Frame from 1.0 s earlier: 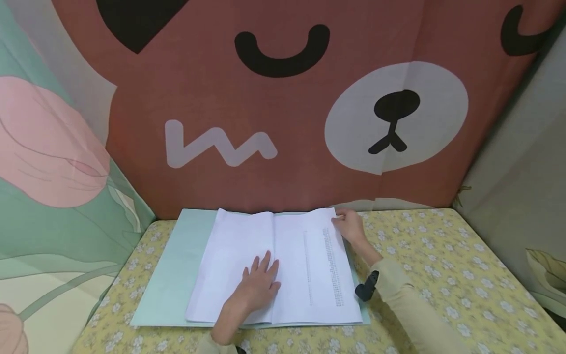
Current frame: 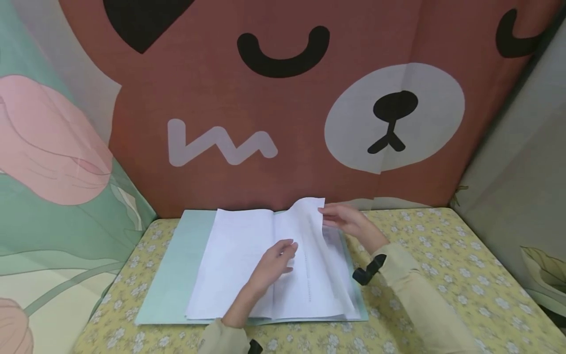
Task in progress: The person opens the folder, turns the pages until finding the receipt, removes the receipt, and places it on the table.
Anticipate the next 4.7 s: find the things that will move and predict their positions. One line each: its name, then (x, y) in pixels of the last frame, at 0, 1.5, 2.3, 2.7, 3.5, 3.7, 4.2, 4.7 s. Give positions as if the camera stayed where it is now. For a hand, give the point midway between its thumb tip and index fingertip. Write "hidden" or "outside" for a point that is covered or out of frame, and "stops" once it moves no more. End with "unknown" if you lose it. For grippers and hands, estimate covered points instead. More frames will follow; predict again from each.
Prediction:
white printed page: (310, 260) (264, 253) (241, 261) (241, 264) (234, 258) stops
left hand: (298, 243) (250, 239) (215, 253) (220, 259) (278, 270) unknown
right hand: (322, 208) (263, 203) (291, 222) (316, 225) (330, 227) stops

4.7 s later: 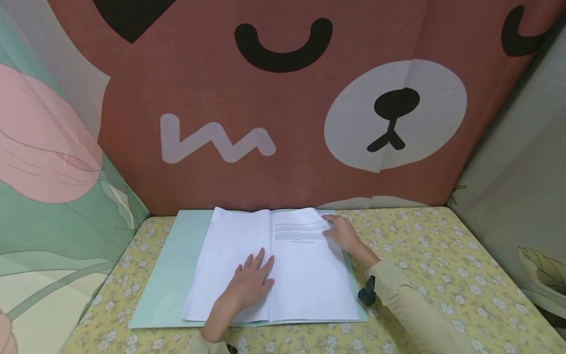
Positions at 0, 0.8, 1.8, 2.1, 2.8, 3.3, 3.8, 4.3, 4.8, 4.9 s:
white page with short paragraph: (309, 265) (311, 262) (312, 257) (293, 253) (273, 254) (255, 258) (238, 259) (237, 265) (232, 261) (232, 261)
left hand: (275, 268) (275, 269) (301, 240) (292, 234) (271, 236) (243, 241) (213, 250) (205, 258) (273, 262) (278, 262)
right hand: (326, 224) (335, 220) (323, 216) (304, 207) (274, 201) (282, 197) (310, 202) (333, 211) (336, 222) (335, 223)

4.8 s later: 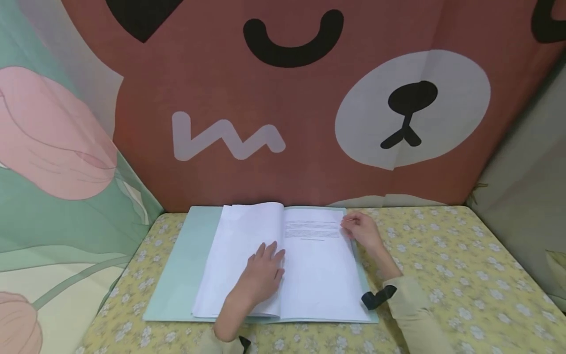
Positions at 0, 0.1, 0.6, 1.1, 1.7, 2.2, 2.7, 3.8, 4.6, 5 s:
white page with short paragraph: (322, 264) (322, 264) (322, 264) (322, 264) (322, 264) (322, 264) (320, 264) (319, 263) (314, 257) (298, 258)
right hand: (347, 221) (346, 222) (345, 223) (345, 225) (344, 226) (342, 225) (338, 224) (341, 210) (320, 195) (302, 192)

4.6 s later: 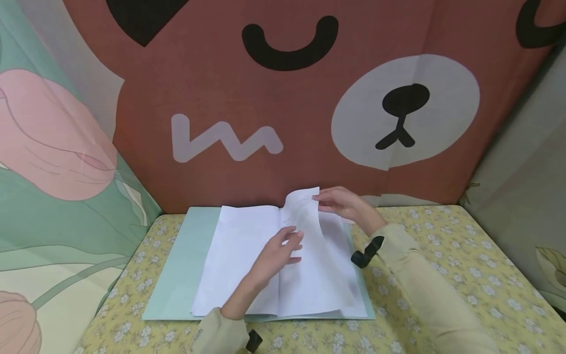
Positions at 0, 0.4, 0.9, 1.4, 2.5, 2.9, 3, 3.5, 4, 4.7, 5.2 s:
white page with short paragraph: (311, 253) (297, 254) (276, 253) (263, 254) (245, 259) (247, 259) (246, 260) (240, 257) stops
pink receipt: hidden (296, 254) (296, 254) (296, 254) (296, 254) (296, 254) (296, 254) (296, 254) (296, 253) (306, 240) (341, 223)
left hand: (302, 231) (285, 226) (269, 228) (250, 230) (223, 251) (237, 253) (247, 254) (289, 259) (272, 254) stops
right hand: (317, 195) (299, 192) (283, 193) (280, 195) (313, 225) (312, 231) (311, 231) (307, 239) (304, 246) (319, 238) (355, 221)

